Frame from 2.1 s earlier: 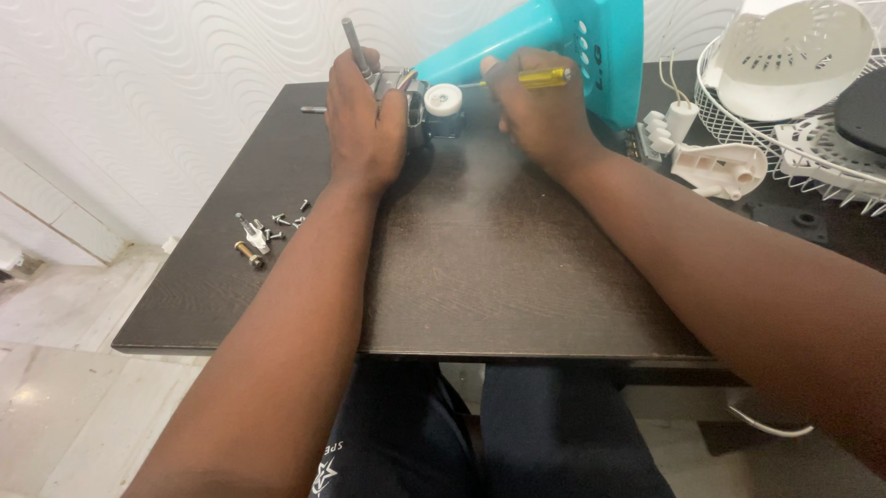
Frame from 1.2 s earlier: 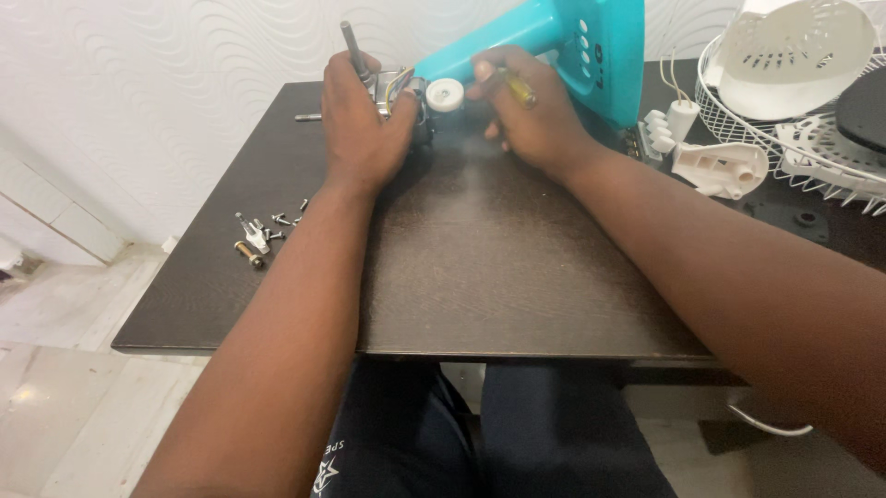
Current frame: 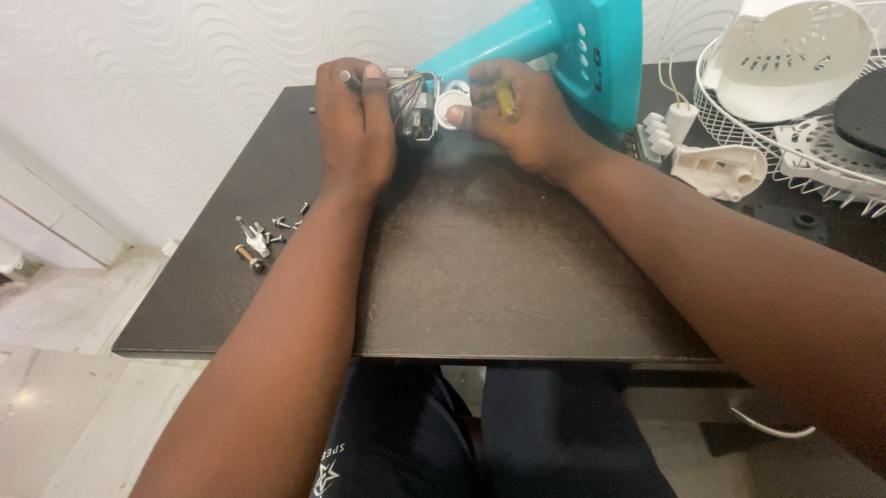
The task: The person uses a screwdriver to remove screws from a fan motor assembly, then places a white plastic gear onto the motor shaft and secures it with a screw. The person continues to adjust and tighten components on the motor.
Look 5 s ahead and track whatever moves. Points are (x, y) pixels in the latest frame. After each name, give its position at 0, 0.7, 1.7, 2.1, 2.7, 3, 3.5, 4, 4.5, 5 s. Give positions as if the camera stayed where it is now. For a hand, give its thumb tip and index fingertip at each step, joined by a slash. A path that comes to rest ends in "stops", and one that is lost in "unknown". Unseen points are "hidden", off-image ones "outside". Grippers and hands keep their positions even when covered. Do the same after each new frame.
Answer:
metal fan motor assembly: (406, 107) (413, 108) (412, 108) (413, 107) (421, 95) (421, 78) (410, 83) (393, 99) (380, 124) (388, 126)
yellow-handled screwdriver: (504, 95) (505, 99) (504, 98) (502, 99) (499, 105) (498, 106) (491, 125) (482, 137) stops
left hand: (371, 72)/(374, 78) (377, 76)/(392, 92) (369, 74)/(370, 72) (364, 85)/(383, 91) (389, 87)/(383, 102) (391, 74)/(378, 80) (331, 47)/(352, 71) (305, 59)/(328, 75) (297, 97)/(293, 95) (311, 102)/(268, 83)
right hand: (453, 119)/(461, 80) (456, 129)/(470, 76) (455, 127)/(472, 77) (457, 124)/(462, 82) (451, 139)/(469, 84) (450, 136)/(480, 85) (462, 132)/(471, 90) (441, 154)/(446, 108) (448, 141)/(449, 127) (463, 148)/(466, 128)

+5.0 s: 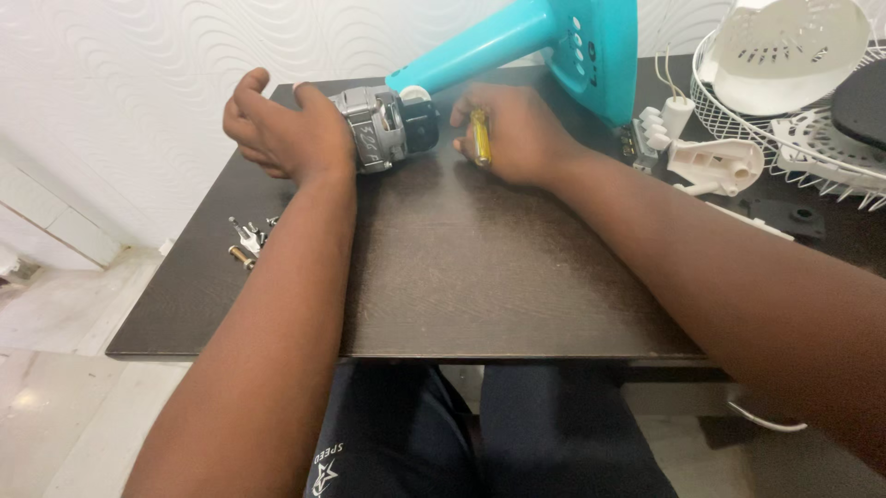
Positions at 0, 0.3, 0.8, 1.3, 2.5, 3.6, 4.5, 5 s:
yellow-handled screwdriver: (480, 134) (470, 145) (483, 155) (509, 147) (506, 150) (521, 157) stops
left hand: (303, 99)/(259, 80) (313, 76)/(279, 56) (400, 85)/(396, 53) (492, 130)/(497, 109) (522, 172)/(513, 117) (517, 163)/(509, 151) (521, 166)/(514, 155) (522, 166)/(516, 154)
right hand: (459, 146)/(462, 125) (477, 140)/(464, 124) (501, 148)/(485, 134) (511, 165)/(495, 145) (552, 146)/(552, 136) (551, 162)/(560, 160) (730, 14)/(700, 76) (687, 51)/(677, 93)

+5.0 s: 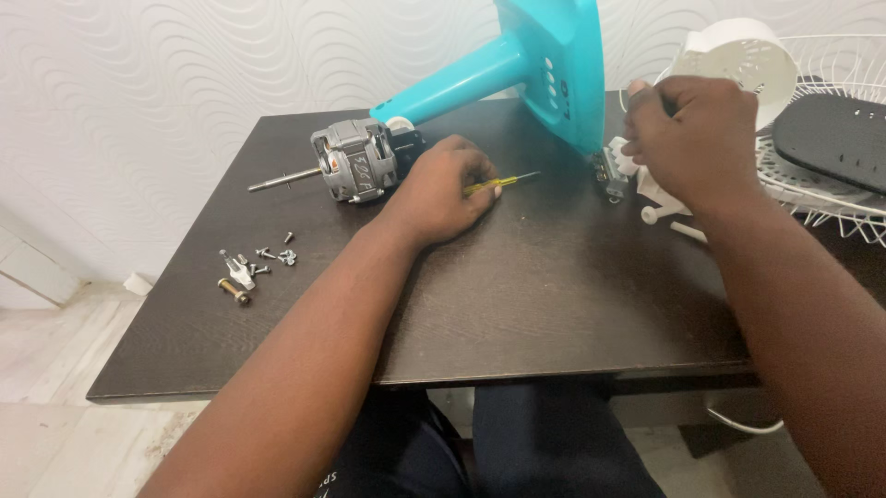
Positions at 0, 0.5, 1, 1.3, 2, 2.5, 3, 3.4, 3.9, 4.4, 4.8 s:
small black plastic gearbox cover: hidden hidden hidden hidden hidden hidden hidden hidden (631, 230) (617, 221) (562, 179)
white plastic gear shaft: (689, 231) (689, 231) (689, 231) hidden hidden hidden (654, 226) (625, 247) (593, 232) (569, 229) (569, 229)
left hand: (494, 191)/(488, 180) (495, 191)/(488, 179) (496, 191)/(491, 174) (500, 190)/(502, 171) (510, 198)/(507, 187) (509, 199)/(508, 186) (510, 199)/(508, 182) (508, 198)/(506, 181) (507, 197)/(506, 181) (503, 197)/(502, 177) (498, 193)/(494, 169)
right hand: (637, 86)/(631, 123) (630, 143)/(636, 138) (642, 151)/(643, 140) (632, 170)/(637, 157) (645, 186)/(660, 196) (670, 198)/(683, 207) (672, 217)/(686, 215) (703, 216)/(728, 212) (636, 254)/(650, 236) (615, 246)/(628, 226) (563, 204)/(578, 178)

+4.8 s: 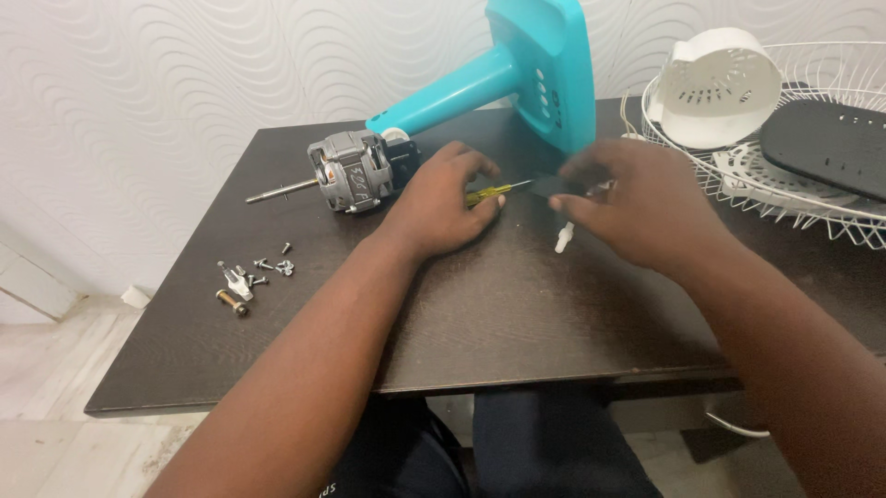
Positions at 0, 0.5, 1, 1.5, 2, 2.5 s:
small black plastic gearbox cover: (558, 187) (469, 148) (471, 158) (485, 157) hidden hidden
white plastic gear shaft: (565, 237) (565, 237) (565, 237) (565, 237) (574, 225) (565, 211)
left hand: (495, 201)/(491, 177) (466, 169)/(453, 138) (431, 137)/(437, 102) (483, 174)/(485, 155) (569, 253)/(532, 219) (526, 227)/(513, 216)
right hand: (560, 211)/(574, 186) (481, 164)/(477, 133) (479, 176)/(482, 146) (492, 171)/(489, 158) (505, 131)/(506, 131) (511, 103)/(506, 136)

